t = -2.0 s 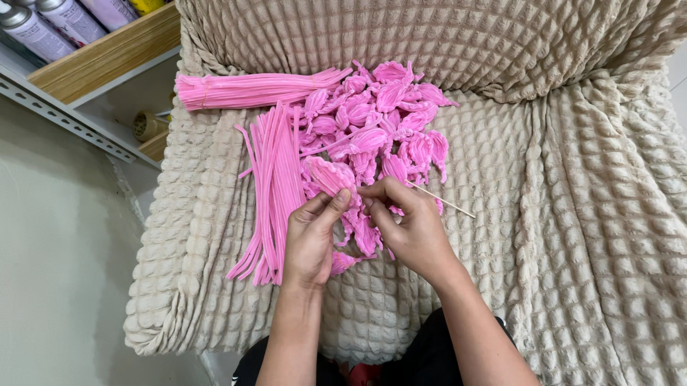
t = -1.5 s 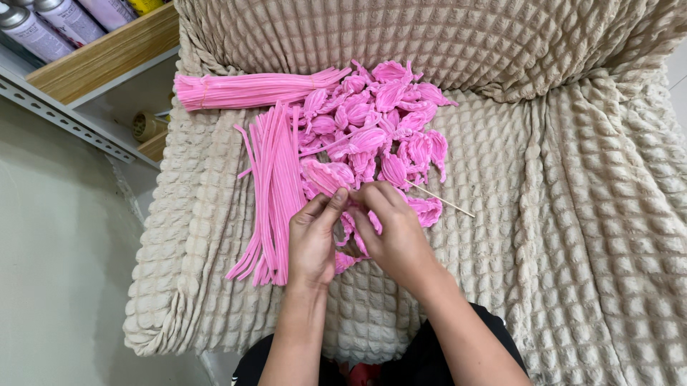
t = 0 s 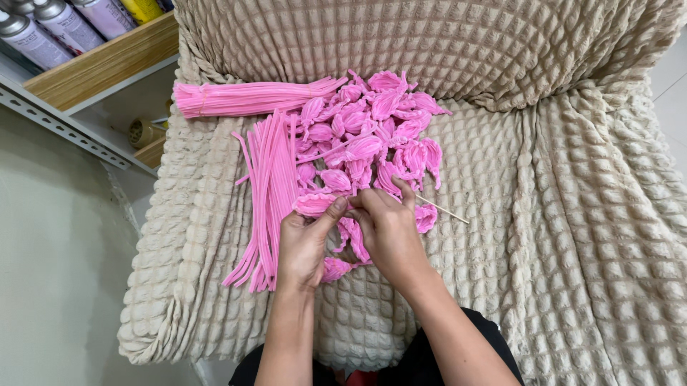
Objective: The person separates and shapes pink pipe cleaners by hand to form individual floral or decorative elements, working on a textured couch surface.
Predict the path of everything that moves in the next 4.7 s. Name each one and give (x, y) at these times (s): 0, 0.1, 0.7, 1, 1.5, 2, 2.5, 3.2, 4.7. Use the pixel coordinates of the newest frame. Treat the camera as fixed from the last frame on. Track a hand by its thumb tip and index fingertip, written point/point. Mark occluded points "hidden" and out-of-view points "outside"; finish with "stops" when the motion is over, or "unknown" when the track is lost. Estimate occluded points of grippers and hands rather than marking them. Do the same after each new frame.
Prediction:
pink pipe cleaner petal: (316, 205) (316, 205) (339, 224) (345, 238) (339, 233) (342, 233) (332, 228) (383, 264) (380, 234)
left hand: (348, 196)/(343, 196) (349, 196)/(343, 196) (354, 232)/(349, 218) (358, 247)/(359, 245) (356, 237)/(363, 241) (361, 234)/(367, 237) (346, 218)/(363, 224) (394, 270)/(395, 283) (392, 234)/(396, 241)
right hand: (347, 213)/(351, 209) (348, 213)/(352, 211) (363, 225)/(366, 227) (363, 238)/(363, 246) (364, 233)/(364, 234) (370, 214)/(371, 211) (360, 232)/(366, 236) (405, 258)/(411, 270) (396, 226)/(386, 215)

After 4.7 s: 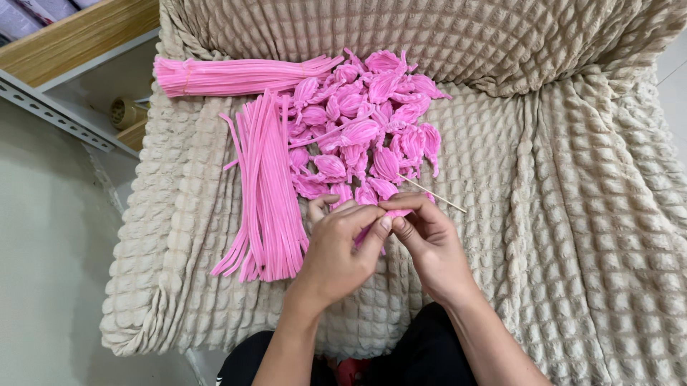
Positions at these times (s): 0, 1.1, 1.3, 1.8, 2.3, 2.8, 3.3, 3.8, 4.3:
pink pipe cleaner petal: (375, 223) (335, 192) (342, 193) (341, 199) (341, 202) (346, 198) stops
left hand: (387, 223)/(392, 230) (341, 184)/(328, 172) (313, 179)/(327, 208) (307, 178)/(320, 218) (309, 177)/(326, 210) (319, 180)/(328, 211) (310, 180)/(327, 226) (315, 173)/(341, 201) (311, 178)/(331, 203)
right hand: (391, 215)/(382, 203) (363, 205)/(352, 205) (368, 198)/(356, 197) (365, 200)/(354, 196) (361, 202)/(349, 200) (368, 195)/(360, 195) (366, 197)/(356, 195) (364, 202)/(356, 200) (364, 202)/(356, 200)

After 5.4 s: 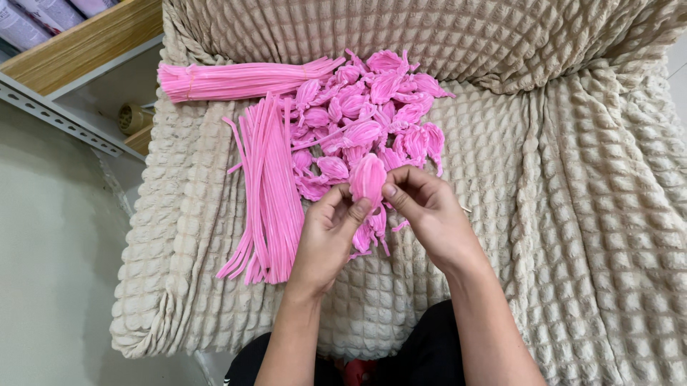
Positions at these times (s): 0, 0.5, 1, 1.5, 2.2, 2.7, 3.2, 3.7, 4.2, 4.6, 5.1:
pink pipe cleaner petal: (368, 180) (370, 179) (375, 185) (369, 181) (373, 184) (373, 185) (369, 184) (370, 186) (365, 187) (372, 192) (370, 197)
left hand: (376, 196)/(374, 195) (369, 194)/(376, 183) (361, 200)/(379, 189) (372, 194)/(378, 180) (376, 199)/(372, 196) (373, 202)/(373, 200) (374, 200)/(374, 198) (371, 198)/(373, 194) (366, 192)/(374, 192) (382, 200)/(385, 200) (357, 196)/(364, 201)
right hand: (379, 184)/(375, 187) (378, 183)/(375, 185) (369, 187)/(363, 189) (367, 189)/(368, 191) (366, 186)/(368, 193) (369, 189)/(368, 193) (372, 188)/(360, 189) (373, 182)/(360, 188) (367, 184)/(357, 195) (375, 181)/(368, 196) (374, 185)/(361, 190)

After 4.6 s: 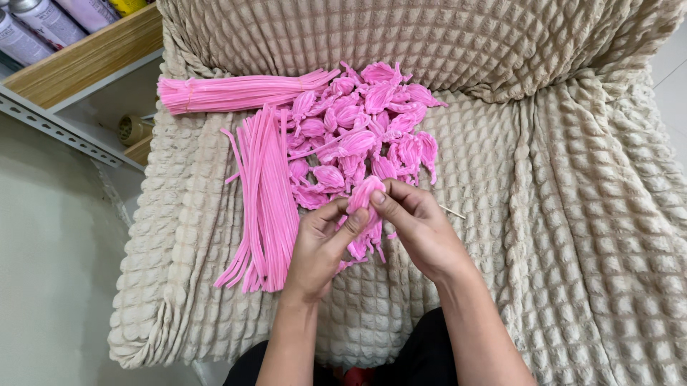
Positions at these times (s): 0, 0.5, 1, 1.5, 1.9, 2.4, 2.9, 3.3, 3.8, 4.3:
pink pipe cleaner petal: (365, 200) (364, 205) (363, 205) (366, 206) (365, 209) (368, 215) (431, 156) stops
loose bunch of pink pipe cleaners: (266, 198) (266, 198) (266, 198) (266, 198) (266, 198) (266, 198) (265, 197) (263, 196) (245, 197) (246, 198)
left hand: (374, 208)/(378, 208) (350, 204)/(358, 209) (353, 200)/(361, 206) (357, 203)/(364, 207) (354, 204)/(360, 214) (358, 205)/(366, 219) (287, 197)/(279, 197) (293, 194)/(285, 189) (246, 201)/(236, 196) (234, 197)/(234, 198)
right hand: (367, 189)/(361, 205) (366, 193)/(354, 198) (363, 193)/(356, 200) (366, 197)/(361, 205) (368, 188)/(362, 199) (374, 192)/(370, 201) (395, 184)/(400, 168) (340, 235)/(337, 228) (341, 239)/(341, 233) (340, 240)/(341, 235)

